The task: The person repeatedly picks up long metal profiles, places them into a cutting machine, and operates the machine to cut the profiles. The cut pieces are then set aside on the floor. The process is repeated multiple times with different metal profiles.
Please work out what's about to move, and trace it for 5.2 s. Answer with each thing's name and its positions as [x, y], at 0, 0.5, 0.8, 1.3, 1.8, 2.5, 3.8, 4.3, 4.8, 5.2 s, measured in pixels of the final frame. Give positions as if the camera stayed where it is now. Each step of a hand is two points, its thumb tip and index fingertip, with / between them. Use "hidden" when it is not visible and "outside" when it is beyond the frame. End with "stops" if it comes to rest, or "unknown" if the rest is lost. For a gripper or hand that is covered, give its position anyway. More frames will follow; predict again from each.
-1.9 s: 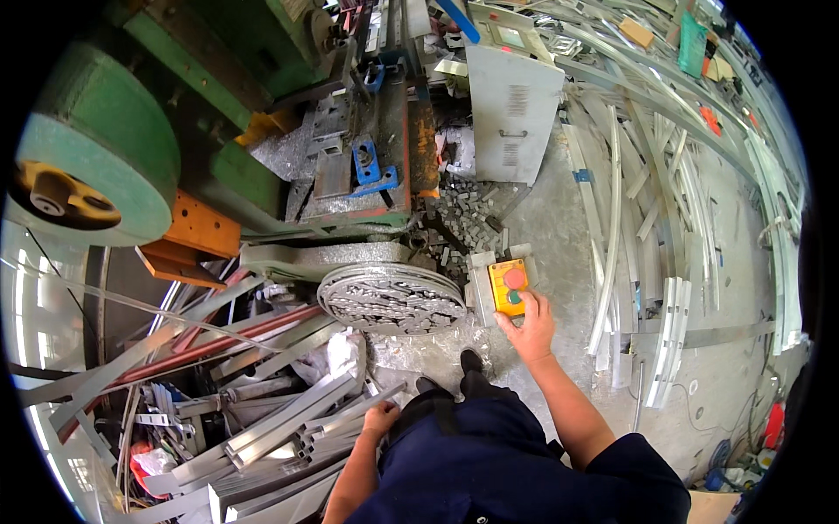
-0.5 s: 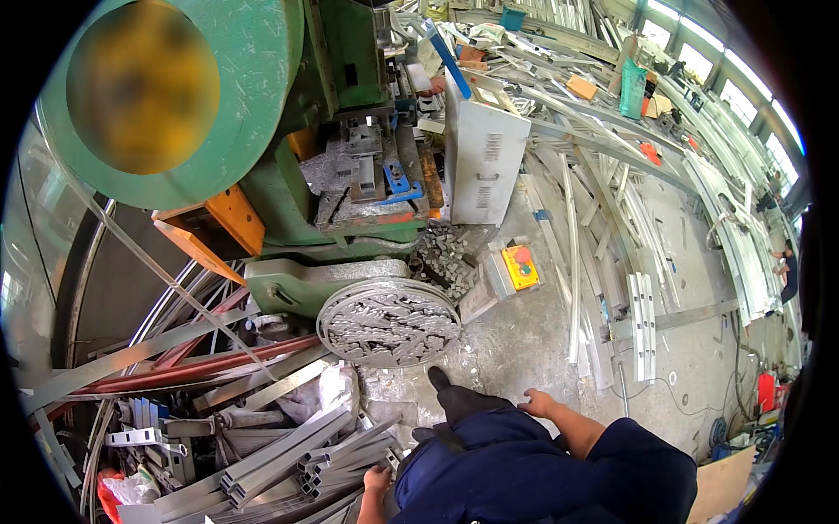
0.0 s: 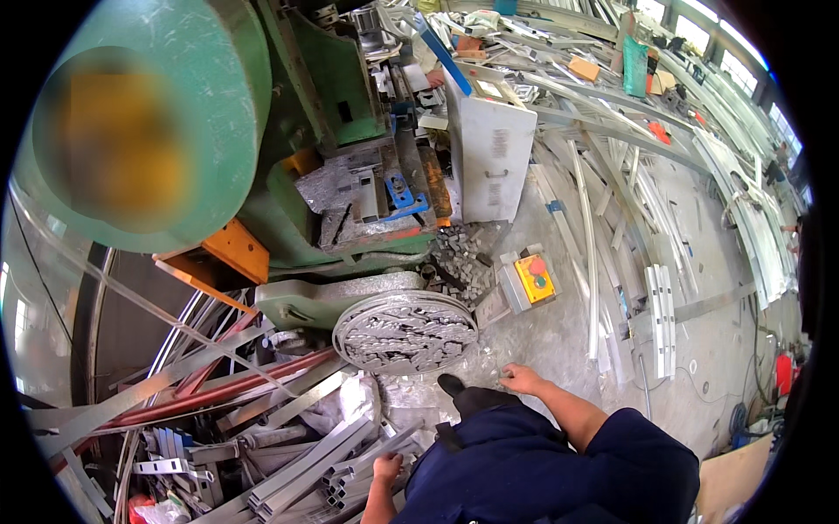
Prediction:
silver rectangular metal tube: [368, 193] [368, 193] [374, 184] [379, 181] [385, 232] [351, 391] [660, 316] [655, 321] stops
left hand: [401, 454]/[400, 456] [353, 326]/[353, 333] [383, 245]/[359, 250] [380, 249]/[367, 251] [388, 312]/[372, 309] [417, 467]/[402, 457] [569, 434]/[566, 438] [495, 504]/[481, 505] [364, 471]/[348, 471] [373, 464]/[366, 471]
right hand: [500, 383]/[505, 372] [526, 400]/[531, 392] [475, 349]/[477, 359] [356, 230]/[356, 240] [369, 296]/[364, 302] [388, 471]/[382, 467] [652, 334]/[666, 328] [642, 369]/[648, 357] [621, 460]/[623, 454] [620, 466]/[623, 462]

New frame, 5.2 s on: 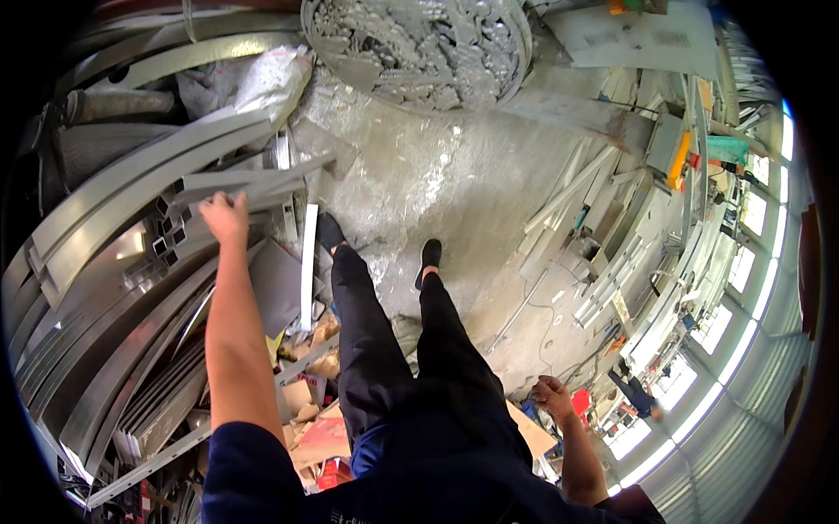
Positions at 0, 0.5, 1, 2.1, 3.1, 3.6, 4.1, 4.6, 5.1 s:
silver rectangular metal tube: [271, 182] [485, 324] hidden hidden hidden hidden hidden hidden hidden
left hand: [247, 195]/[232, 204] [287, 360]/[248, 350] [618, 193]/[637, 150] unknown
right hand: [539, 383]/[538, 378] [443, 271]/[421, 260] outside [605, 192]/[595, 188] [651, 166]/[670, 167] [642, 162]/[664, 162] stops

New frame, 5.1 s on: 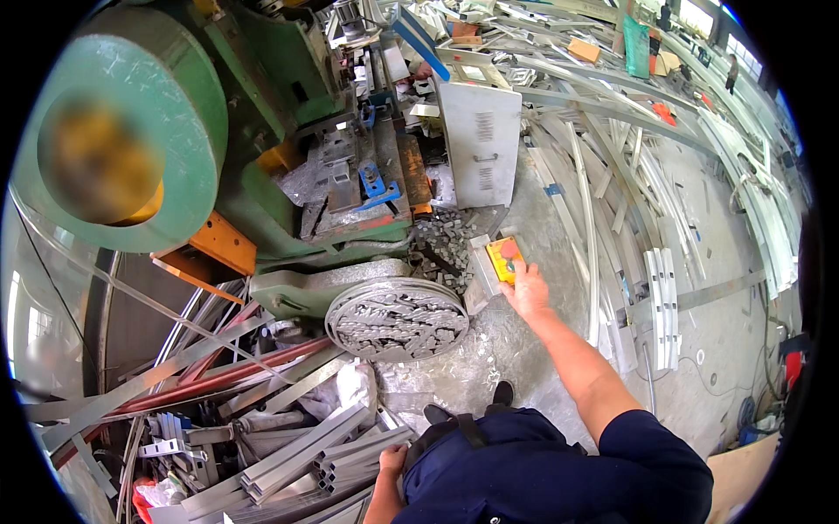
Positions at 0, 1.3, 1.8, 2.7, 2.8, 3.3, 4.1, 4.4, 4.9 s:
silver rectangular metal tube: [340, 173] [340, 173] [341, 171] [335, 199] [335, 201] [329, 211] [328, 183] [336, 164] [336, 163]
left hand: [408, 445]/[404, 447] [347, 384]/[351, 397] [356, 240]/[343, 243] [355, 287]/[343, 288] [357, 287]/[343, 285] [362, 288]/[351, 292] [371, 292]/[360, 289] [365, 302]/[357, 290] [361, 296]/[357, 287]
right hand: [505, 287]/[518, 264] [519, 288]/[542, 269] [374, 245]/[385, 253] [335, 257]/[332, 270] [334, 258]/[333, 271] [335, 232]/[336, 243] [337, 240]/[338, 248] [331, 257]/[334, 261] [331, 250]/[337, 252]

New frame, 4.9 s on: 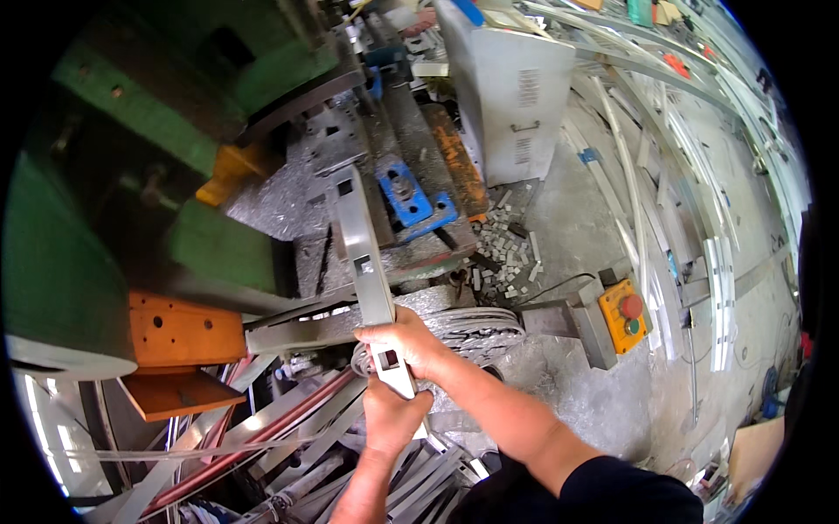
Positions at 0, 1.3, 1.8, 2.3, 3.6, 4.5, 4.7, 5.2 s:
silver rectangular metal tube: [368, 278] [360, 284] [366, 272] [378, 389] [728, 323] [715, 307] stops
left hand: [419, 398]/[409, 383] [418, 406]/[411, 382] [421, 384]/[405, 366] [454, 492]/[445, 482] [635, 458]/[624, 445] [597, 497]/[581, 498] outside [395, 512]/[385, 507]
right hand: [356, 335]/[363, 329] [352, 340]/[367, 315] [347, 318]/[359, 300] [395, 465]/[396, 456] [720, 362]/[729, 358] [693, 390]/[700, 375] [668, 410]/[669, 399] [668, 468]/[670, 458]

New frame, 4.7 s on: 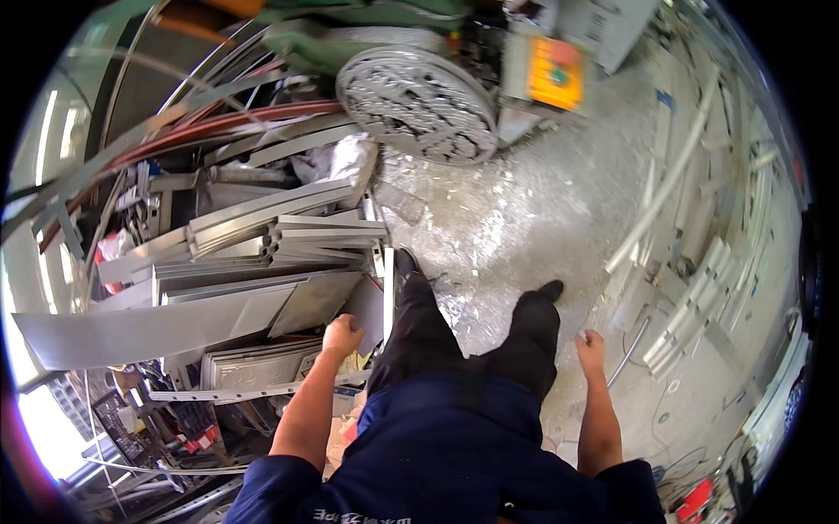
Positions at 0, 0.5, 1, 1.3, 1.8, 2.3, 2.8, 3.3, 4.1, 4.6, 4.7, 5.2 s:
silver rectangular metal tube: hidden [279, 216] [281, 216] [256, 225] [149, 102] outside outside outside hidden hidden hidden hidden
left hand: [361, 327]/[352, 318] [291, 237]/[286, 226] [295, 228]/[294, 226] [267, 247]/[261, 252] [284, 235]/[283, 194] [329, 90]/[312, 71] [339, 87]/[321, 69] outside outside [309, 277]/[305, 280] [307, 276]/[305, 281] [314, 228]/[318, 234]
right hand: [579, 339]/[588, 331] [537, 380]/[546, 375] [506, 377]/[516, 374] [414, 310]/[429, 301] [289, 94]/[306, 102] outside/[355, 11] outside/[363, 6] [403, 52]/[421, 53] [549, 109]/[572, 97] [552, 107]/[583, 97] [551, 103]/[584, 92] [551, 101]/[585, 92]

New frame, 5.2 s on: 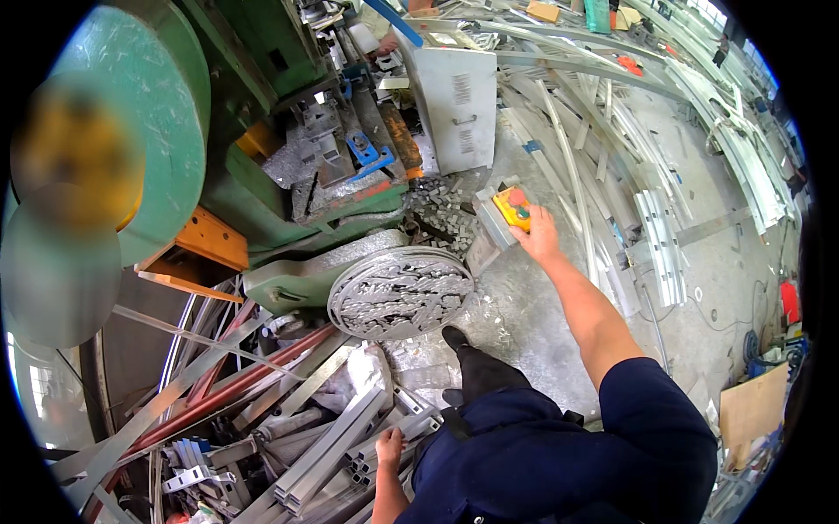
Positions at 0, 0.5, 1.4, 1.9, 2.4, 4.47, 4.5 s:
silver rectangular metal tube: [330, 148] [330, 148] [330, 148] [330, 148] [330, 148] [605, 359] [649, 356]
left hand: [398, 430]/[403, 434] [404, 443]/[408, 445] [410, 442]/[413, 445] [409, 444]/[413, 447] [406, 444]/[410, 447] [482, 425]/[469, 419] [495, 422]/[481, 415]
right hand: [515, 230]/[528, 209] [515, 231]/[527, 213] [517, 231]/[530, 209] [517, 230]/[534, 203] [517, 230]/[536, 201] [458, 398]/[446, 388] [478, 376]/[463, 363]

